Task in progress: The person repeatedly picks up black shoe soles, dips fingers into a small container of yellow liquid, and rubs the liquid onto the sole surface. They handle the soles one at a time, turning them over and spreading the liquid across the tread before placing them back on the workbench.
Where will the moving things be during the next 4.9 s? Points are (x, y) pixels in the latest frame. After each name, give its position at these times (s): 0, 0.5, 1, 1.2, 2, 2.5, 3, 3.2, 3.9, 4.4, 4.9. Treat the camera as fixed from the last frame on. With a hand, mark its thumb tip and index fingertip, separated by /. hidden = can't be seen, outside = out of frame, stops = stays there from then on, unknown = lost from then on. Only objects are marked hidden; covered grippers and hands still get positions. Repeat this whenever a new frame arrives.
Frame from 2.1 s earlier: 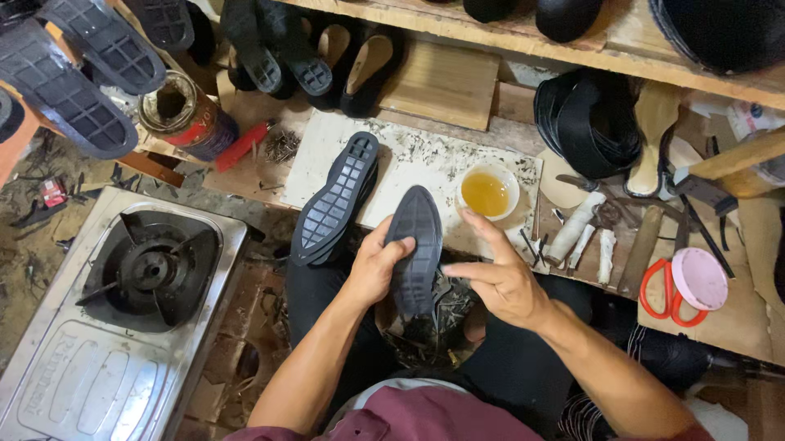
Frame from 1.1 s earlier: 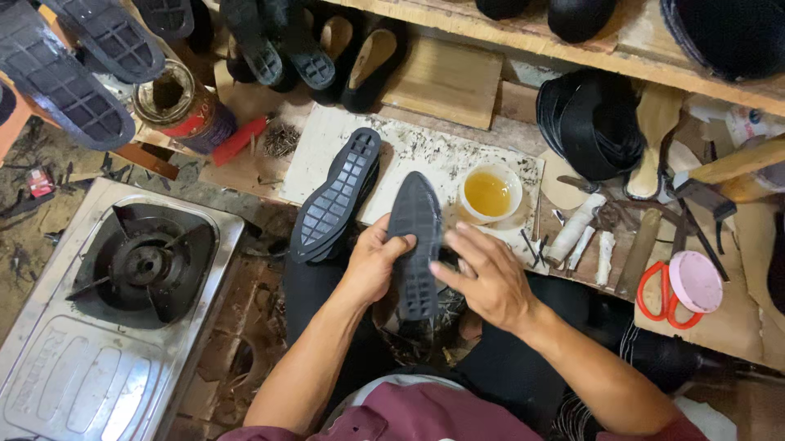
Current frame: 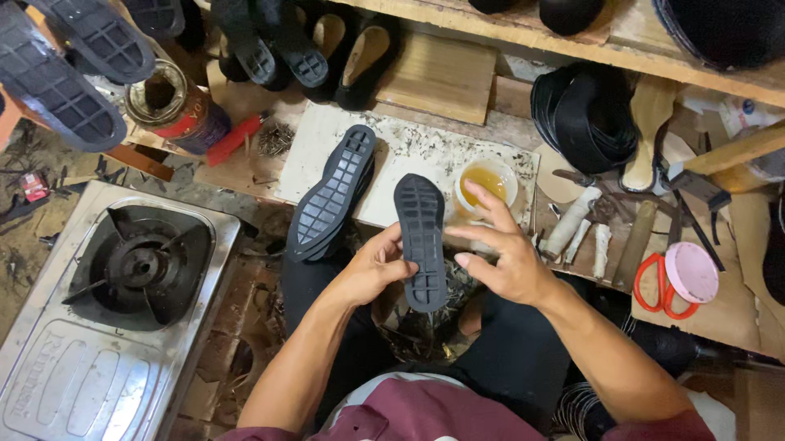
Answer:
black rubber shoe sole: (422, 241) (421, 232) (410, 205) (407, 199) (435, 268) (419, 258) (418, 256) (422, 262) (416, 236) (414, 249) (419, 238)
left hand: (412, 271)/(431, 227) (411, 253)/(429, 214) (407, 227)/(413, 190) (422, 232)/(413, 188) (438, 281)/(446, 252) (423, 257)/(425, 226) (417, 252)/(424, 213) (422, 260)/(433, 218) (414, 236)/(417, 209) (410, 275)/(422, 228) (415, 267)/(426, 221)
right hand: (464, 262)/(452, 239) (464, 258)/(443, 261) (458, 265)/(434, 265) (453, 263)/(452, 236) (466, 225)/(470, 190) (466, 223)/(479, 183) (463, 248)/(459, 223) (463, 242)/(442, 222) (478, 238)/(470, 222) (478, 230)/(481, 219) (475, 257)/(451, 255)

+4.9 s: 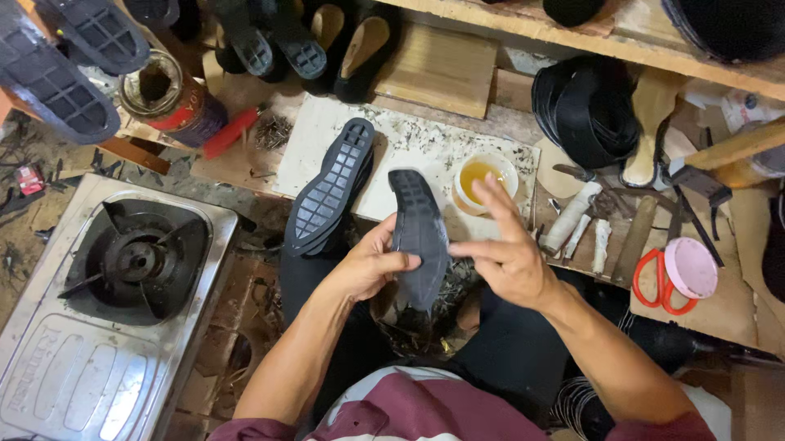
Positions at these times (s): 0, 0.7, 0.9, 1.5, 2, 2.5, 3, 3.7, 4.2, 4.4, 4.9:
black rubber shoe sole: (420, 235) (413, 204) (419, 196) (423, 212) (404, 276) (391, 265) (405, 260) (393, 251) (410, 258) (408, 240) (407, 224)
left hand: (415, 264)/(427, 219) (414, 233)/(410, 179) (424, 228)/(417, 175) (425, 268)/(424, 213) (345, 240)/(424, 223) (326, 237)/(402, 207) (340, 227)/(419, 202) (348, 214)/(398, 208) (332, 236)/(401, 216) (320, 224)/(393, 193) (315, 209)/(381, 173)
right hand: (476, 254)/(451, 252) (464, 254)/(444, 253) (473, 244)/(450, 234) (473, 242)/(480, 182) (458, 219)/(458, 191) (484, 202)/(485, 201) (441, 243)/(430, 219) (464, 217)/(469, 202) (460, 223)/(455, 208) (414, 297)/(397, 258) (415, 303)/(394, 265)

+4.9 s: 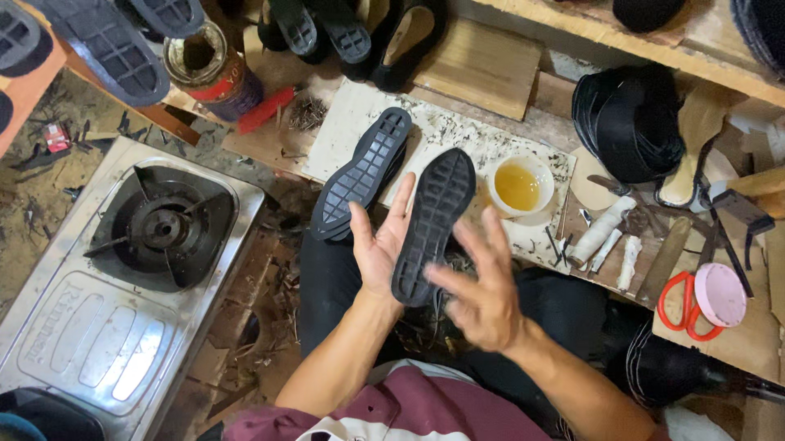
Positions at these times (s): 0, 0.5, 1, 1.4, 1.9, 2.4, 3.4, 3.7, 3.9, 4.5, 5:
black rubber shoe sole: (433, 225) (407, 199) (426, 126) (398, 11) (373, 5) (380, 25) stops
black rubber shoe sole: (361, 173) (361, 173) (361, 173) (361, 173) (361, 173) (359, 165) (454, 282) (414, 253) (416, 258) (406, 256) (433, 275)
left hand: (349, 203)/(418, 173) (341, 215)/(366, 157) (354, 215)/(343, 181) (368, 209)/(353, 177) (365, 211)/(351, 179) (340, 213)/(320, 179) (449, 279)/(457, 272) (417, 257)/(425, 246) (416, 254)/(426, 246) (405, 246)/(415, 227) (436, 260)/(455, 231)
right hand: (445, 311)/(425, 269) (413, 286)/(426, 234) (450, 174)/(456, 130) (362, 6)/outside (349, 38)/outside (431, 154)/(433, 113) (468, 215)/(477, 179) (512, 207)/(520, 181) (507, 208)/(515, 183) (512, 220)/(523, 209) (492, 239)/(472, 222)

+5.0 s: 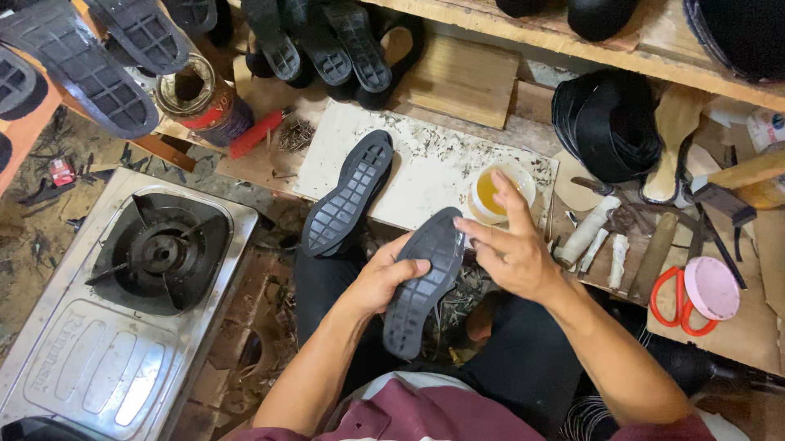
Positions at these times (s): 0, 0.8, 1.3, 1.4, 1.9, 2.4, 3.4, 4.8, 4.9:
black rubber shoe sole: (423, 282) (432, 239) (425, 249) (425, 251) (410, 234) (420, 223) (415, 249) (430, 270) (431, 272)
left hand: (425, 266)/(442, 237) (431, 268)/(442, 240) (416, 264)/(434, 240) (416, 258)/(431, 235) (409, 255)/(421, 225) (415, 243)/(427, 208) (396, 265)/(417, 240) (428, 265)/(441, 221) (430, 270)/(444, 224)
right hand: (478, 242)/(456, 227) (456, 265)/(458, 232) (464, 257)/(444, 252) (463, 264)/(441, 258) (494, 228)/(500, 218) (469, 264)/(441, 253) (498, 239)/(507, 181) (478, 230)/(457, 211) (482, 229)/(461, 210)

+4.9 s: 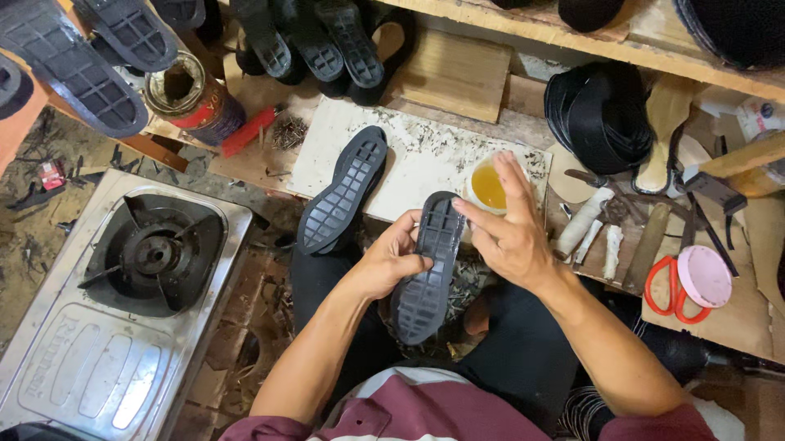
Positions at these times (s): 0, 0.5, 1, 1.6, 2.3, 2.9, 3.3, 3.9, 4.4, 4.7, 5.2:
black rubber shoe sole: (429, 267) (429, 241) (418, 262) (412, 235) (425, 226) (409, 198) (419, 236) (400, 272) (399, 263) (407, 263) (410, 268)
left hand: (428, 265)/(441, 219) (425, 248)/(428, 216) (414, 260)/(420, 233) (412, 251)/(418, 218) (425, 251)/(425, 198) (425, 226)/(404, 174) (407, 264)/(427, 226) (367, 241)/(423, 232) (348, 240)/(410, 219) (344, 235)/(421, 215) (350, 233)/(423, 217)
right hand: (479, 223)/(458, 204) (460, 253)/(453, 226) (489, 224)/(497, 214) (474, 269)/(442, 264) (472, 240)/(445, 227) (457, 259)/(434, 253) (483, 246)/(489, 184) (466, 205)/(478, 177) (492, 210)/(482, 210) (424, 286)/(418, 258) (420, 269)/(419, 237)

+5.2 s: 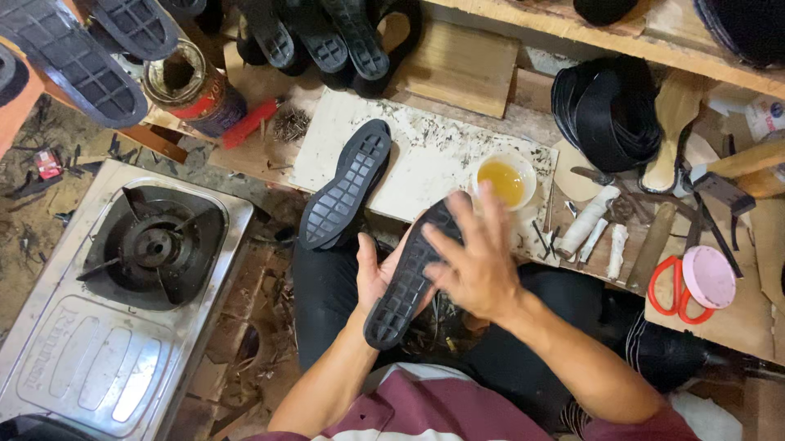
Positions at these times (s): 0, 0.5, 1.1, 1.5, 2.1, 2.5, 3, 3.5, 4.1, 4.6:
black rubber shoe sole: (415, 269) (406, 245) (417, 231) (417, 217) (386, 191) (432, 111) (396, 17) (387, 27) (392, 38) (392, 38)
black rubber shoe sole: (347, 184) (347, 184) (347, 184) (347, 184) (347, 184) (347, 184) (347, 184) (347, 184) (347, 184) (352, 219)
left hand: (354, 234)/(428, 218) (336, 236)/(401, 216) (329, 219)/(415, 188) (327, 209)/(409, 177) (328, 237)/(362, 176) (308, 268)/(288, 225) (321, 251)/(294, 216) (325, 249)/(298, 216) (324, 239)/(289, 212) (334, 239)/(330, 229)
right hand: (426, 272)/(424, 239) (502, 211)/(509, 206) (432, 279)/(418, 245) (418, 296)/(407, 251) (407, 274)/(416, 217) (453, 154)/(465, 105) (364, 27)/outside (361, 73)/outside (422, 195)/(412, 173) (470, 239)/(467, 212)

